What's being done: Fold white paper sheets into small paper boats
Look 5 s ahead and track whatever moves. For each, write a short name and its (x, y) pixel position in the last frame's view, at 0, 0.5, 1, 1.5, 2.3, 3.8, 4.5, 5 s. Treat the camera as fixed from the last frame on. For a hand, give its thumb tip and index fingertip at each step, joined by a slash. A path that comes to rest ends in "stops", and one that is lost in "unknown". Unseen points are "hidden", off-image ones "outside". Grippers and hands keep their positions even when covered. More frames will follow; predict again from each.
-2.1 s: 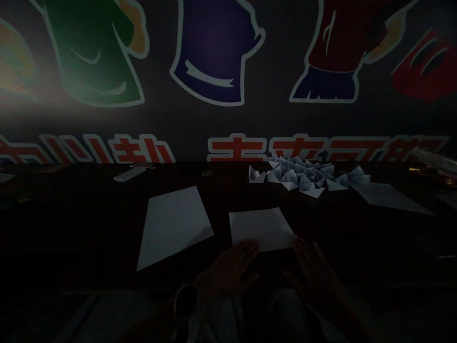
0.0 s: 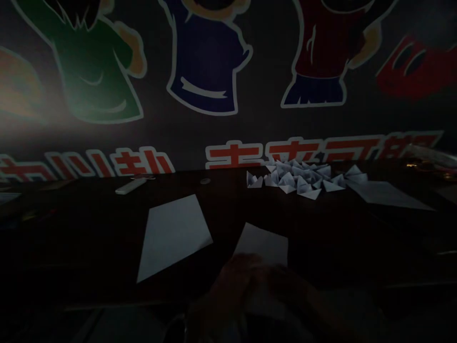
folded white paper sheet: (262, 262) (269, 236) (266, 229) (267, 227) (267, 225) (262, 215) stops
left hand: (257, 278)/(267, 269) (250, 241)/(256, 228) (253, 220)/(246, 221) (269, 231)/(261, 219) (258, 226)/(250, 208) (243, 205)/(246, 207) stops
right hand: (286, 306)/(269, 292) (294, 245)/(291, 253) (282, 225)/(285, 229) (280, 223)/(283, 226) (271, 213)/(271, 215) (278, 206)/(281, 216) stops

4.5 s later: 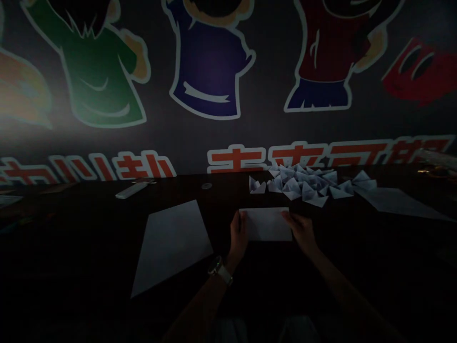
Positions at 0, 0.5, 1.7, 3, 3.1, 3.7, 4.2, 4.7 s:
folded white paper sheet: (266, 225) (266, 224) (272, 249) (264, 221) (265, 225) (264, 265) (269, 271) (269, 268)
left hand: (246, 212)/(249, 215) (246, 212)/(249, 218) (264, 236)/(262, 238) (255, 215)/(250, 210) (262, 218)/(248, 198) (273, 231)/(271, 235) (247, 204)/(247, 217) (269, 230)/(265, 236)
right hand: (283, 214)/(289, 226) (283, 214)/(287, 225) (277, 221)/(284, 233) (277, 219)/(276, 220) (275, 222)/(274, 224) (272, 251)/(274, 260) (280, 258)/(281, 266) (270, 240)/(272, 250)

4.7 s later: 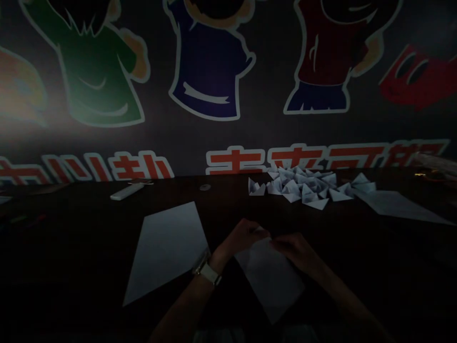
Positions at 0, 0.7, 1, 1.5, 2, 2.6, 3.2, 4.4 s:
folded white paper sheet: (270, 273) (255, 228) (255, 221) (258, 226) (264, 259) (259, 238) (255, 240) (255, 240)
left hand: (270, 233)/(266, 239) (240, 208)/(239, 214) (234, 205)/(244, 207) (241, 215)/(243, 205) (253, 237)/(254, 239) (259, 243)/(259, 229) (255, 243)/(256, 228) (257, 243)/(255, 227)
right hand: (271, 244)/(273, 254) (292, 217)/(288, 218) (268, 214)/(267, 216) (268, 221)/(267, 225) (279, 213)/(272, 231) (272, 225)/(269, 221) (266, 239)/(255, 228) (264, 245)/(255, 231)

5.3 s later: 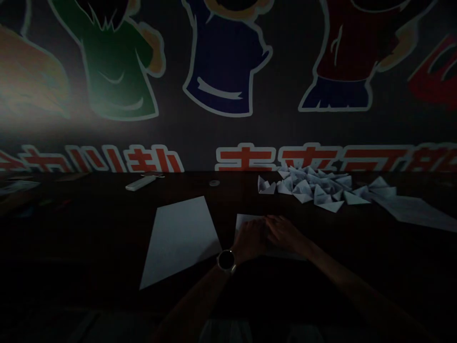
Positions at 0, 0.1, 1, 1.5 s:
folded white paper sheet: (266, 238) (266, 237) (271, 239) (273, 228)
left hand: (266, 238)/(268, 224) (266, 239)/(267, 225) (266, 240)/(266, 224) (257, 231)/(260, 229)
right hand: (270, 233)/(263, 218) (269, 233)/(262, 219) (310, 262)/(299, 252) (285, 251)/(283, 229)

